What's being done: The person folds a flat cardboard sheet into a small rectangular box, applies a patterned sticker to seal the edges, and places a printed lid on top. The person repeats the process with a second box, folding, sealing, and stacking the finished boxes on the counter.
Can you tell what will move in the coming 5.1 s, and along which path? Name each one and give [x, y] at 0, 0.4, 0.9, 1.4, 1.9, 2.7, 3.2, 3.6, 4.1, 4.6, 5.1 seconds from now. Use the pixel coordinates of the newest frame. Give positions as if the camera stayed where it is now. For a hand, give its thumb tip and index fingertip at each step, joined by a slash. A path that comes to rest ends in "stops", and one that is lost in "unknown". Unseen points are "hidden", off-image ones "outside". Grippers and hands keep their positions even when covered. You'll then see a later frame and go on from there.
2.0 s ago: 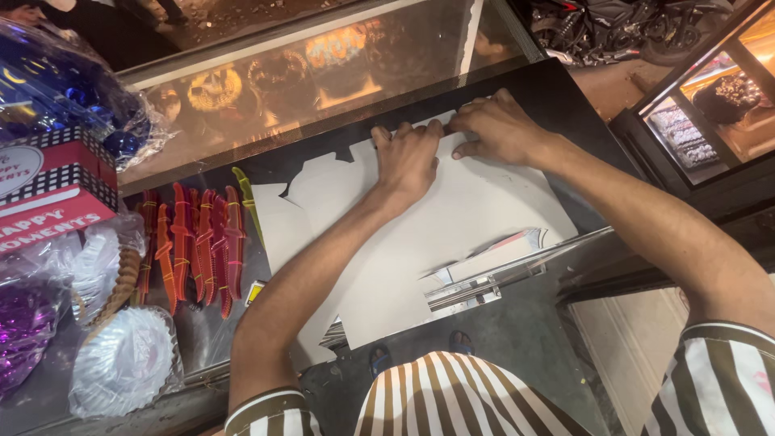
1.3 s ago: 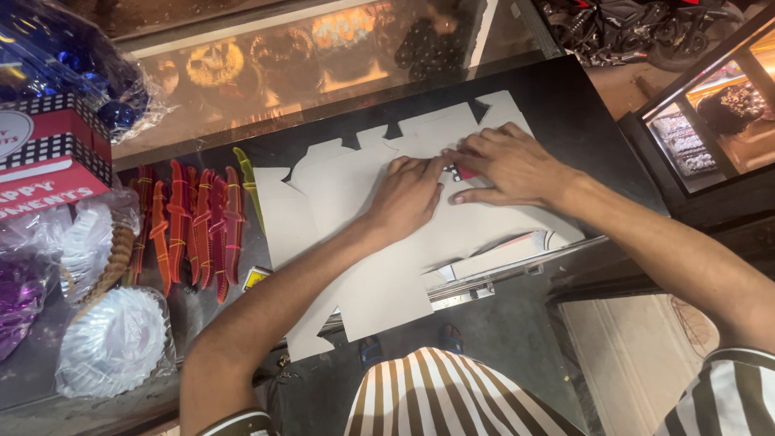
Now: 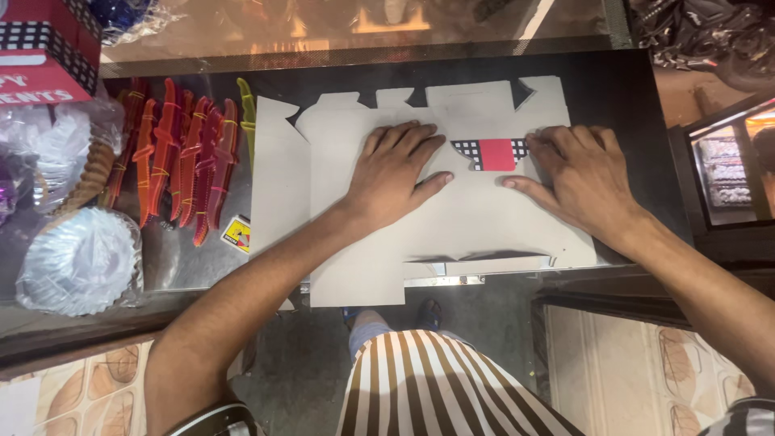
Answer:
red checkered folding cardboard cake box: [421, 203] [447, 212] [431, 200] [427, 202] [435, 199] [445, 211] [446, 205] [433, 208] stops
left hand: [446, 178]/[437, 137] [448, 176]/[427, 115] [428, 160]/[421, 143] [405, 164]/[410, 150] [416, 173]/[418, 150] [400, 166]/[401, 114] [350, 152]/[358, 113] [341, 143]/[350, 127] [348, 180]/[351, 147] [349, 187]/[340, 153] [302, 156]/[295, 102]
right hand: [507, 191]/[537, 145] [466, 158]/[468, 112] [454, 158]/[455, 123] [441, 203]/[448, 157] [456, 201]/[465, 155] [455, 213]/[473, 164] [457, 208]/[472, 159] [439, 183]/[444, 141] [374, 196]/[376, 146] [412, 196]/[415, 148] [421, 186]/[425, 148]

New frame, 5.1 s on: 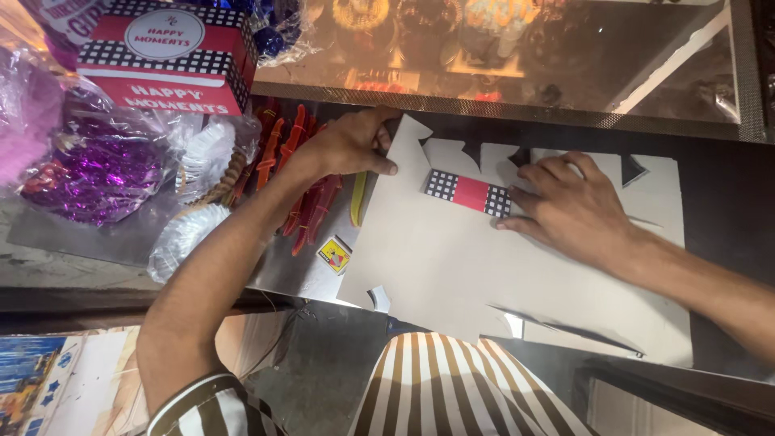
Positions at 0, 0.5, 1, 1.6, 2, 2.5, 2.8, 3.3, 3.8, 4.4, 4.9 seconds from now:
red checkered folding cardboard cake box: [515, 257] [552, 263] [555, 255] [557, 258] [560, 252] [555, 250] [575, 254] [578, 245] [575, 234] [571, 226] [569, 222]
left hand: [393, 172]/[399, 119] [442, 165]/[440, 152] [411, 167]/[432, 151] [421, 194]/[432, 172] [414, 196]/[428, 172] [458, 199]/[447, 162] [481, 184]/[476, 165] [482, 184]/[478, 160] [499, 321]/[500, 270] [506, 287]/[481, 257] [496, 284]/[477, 267]
right hand: [504, 231]/[515, 195] [465, 172]/[471, 156] [466, 177]/[468, 173] [494, 182]/[455, 171] [504, 186]/[467, 169] [544, 201]/[520, 172] [574, 338]/[573, 292] [558, 332]/[557, 301] [551, 328]/[555, 293] [518, 288]/[559, 212] [545, 288]/[587, 198]

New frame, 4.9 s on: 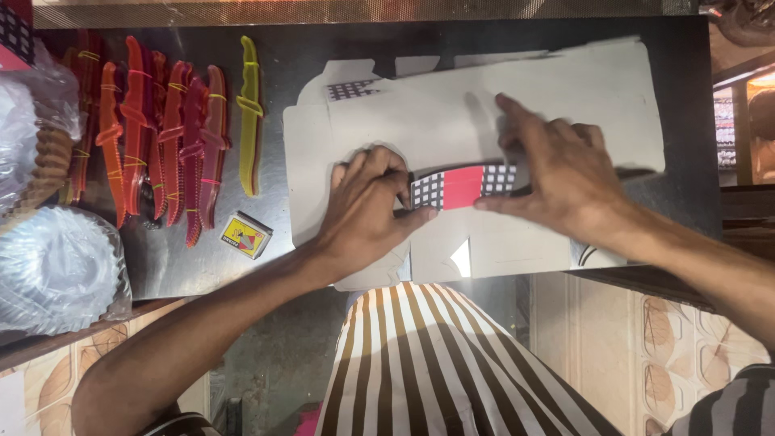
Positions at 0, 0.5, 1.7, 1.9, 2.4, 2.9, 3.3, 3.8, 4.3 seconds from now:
red checkered folding cardboard cake box: [494, 131] [485, 127] [477, 117] [491, 128] [491, 137] [482, 121] [480, 120] [479, 116] [477, 124]
left hand: [430, 219]/[407, 204] [437, 210]/[405, 164] [390, 275]/[373, 214] [392, 298]/[359, 218] [364, 269]/[361, 225] [356, 268]/[348, 233] [362, 228]/[337, 221] [356, 226]/[322, 199] [397, 223]/[373, 173]
right hand: [481, 209]/[509, 98] [484, 211]/[486, 137] [463, 235]/[472, 192] [459, 219]/[457, 174] [475, 214]/[477, 191] [402, 249]/[403, 208] [389, 219]/[406, 172] [403, 213]/[415, 179] [538, 235]/[532, 218]

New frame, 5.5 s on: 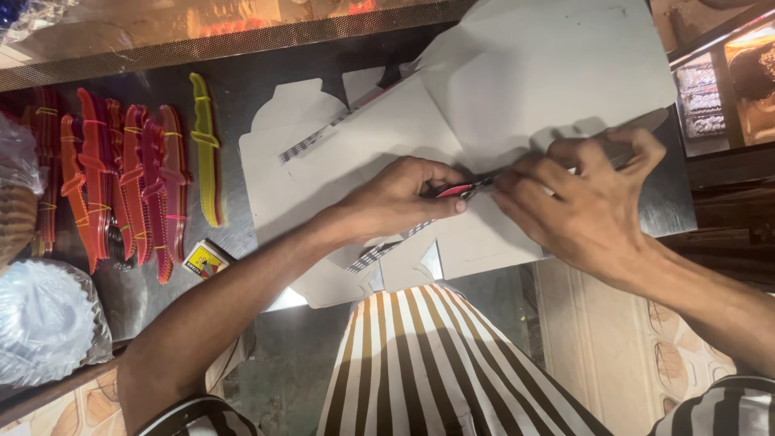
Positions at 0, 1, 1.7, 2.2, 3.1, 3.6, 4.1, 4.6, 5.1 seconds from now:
red checkered folding cardboard cake box: [478, 139] [477, 144] [454, 173] [458, 180] [398, 140] [405, 139] [402, 141] stops
left hand: [465, 206]/[470, 192] [450, 249]/[455, 236] [370, 134]/[375, 125] [370, 138]/[377, 119] [325, 140]/[308, 99] [336, 188]/[322, 169] [354, 200]/[332, 191] [363, 203]/[340, 186] [388, 232]/[341, 169]
right hand: [499, 204]/[511, 185] [463, 76]/[464, 41] [427, 107]/[421, 89] [439, 106]/[440, 95] [550, 186]/[548, 153] [555, 223]/[563, 215] [520, 131]/[511, 145] [524, 123]/[516, 155] [526, 121]/[535, 103]

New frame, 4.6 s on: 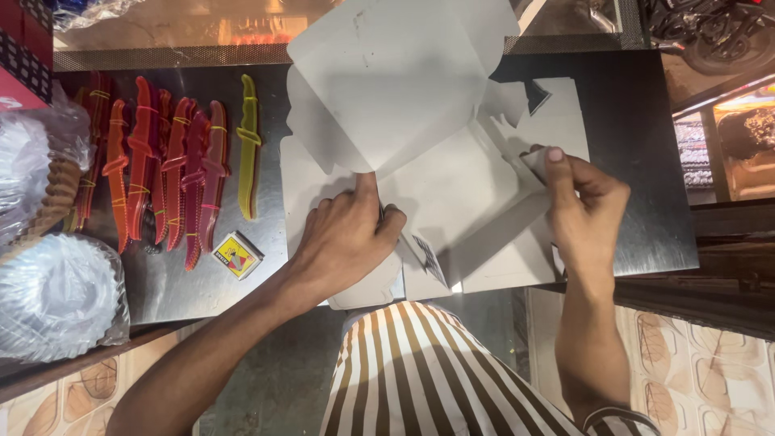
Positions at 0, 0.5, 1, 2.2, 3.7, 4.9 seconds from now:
red checkered folding cardboard cake box: [430, 157] [435, 161] [439, 158] [442, 156] [451, 160] [464, 170]
left hand: [393, 213]/[369, 195] [418, 243]/[372, 178] [405, 234]/[377, 194] [414, 224]/[387, 192] [436, 221]/[378, 176] [421, 197]/[373, 174]
right hand: [555, 151]/[541, 180] [563, 149]/[571, 133] [450, 279]/[446, 250] [441, 251]/[461, 253] [589, 158]/[600, 141] [528, 156]/[542, 173]

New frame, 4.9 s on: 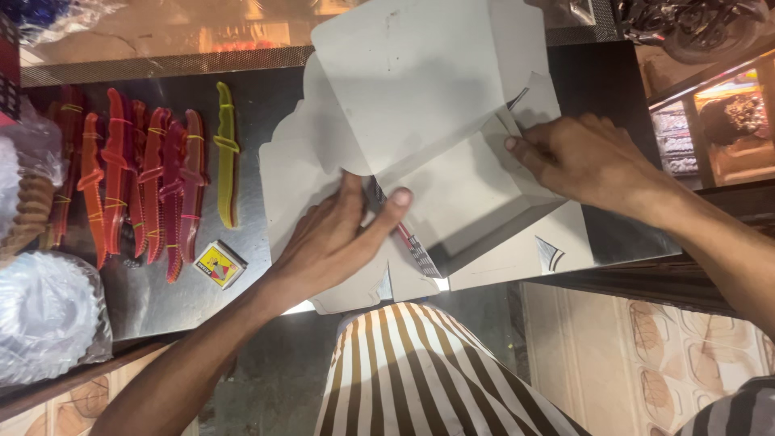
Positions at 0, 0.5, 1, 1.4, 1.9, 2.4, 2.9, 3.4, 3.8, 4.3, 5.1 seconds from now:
red checkered folding cardboard cake box: [451, 163] [451, 152] [450, 154] [441, 155] [429, 161] [428, 164] [439, 172] [443, 188] [438, 198] [435, 196] [429, 202]
left hand: [408, 193]/[360, 172] [335, 152]/[336, 119] [323, 213]/[331, 177] [332, 184]/[332, 163] [322, 179]/[333, 152] [325, 173]/[335, 152] [333, 182]/[331, 149] [334, 188]/[337, 151] [350, 192]/[340, 170] [341, 155]/[342, 165] [324, 202]/[325, 181]
right hand: [514, 147]/[529, 163] [510, 155]/[523, 157] [549, 173]/[540, 117] [543, 149]/[531, 146] [523, 163]/[510, 144] [526, 158]/[506, 135] [552, 174]/[513, 128] [531, 163]/[525, 127] [542, 147]/[519, 131] [549, 133]/[530, 137] [510, 216]/[501, 158]

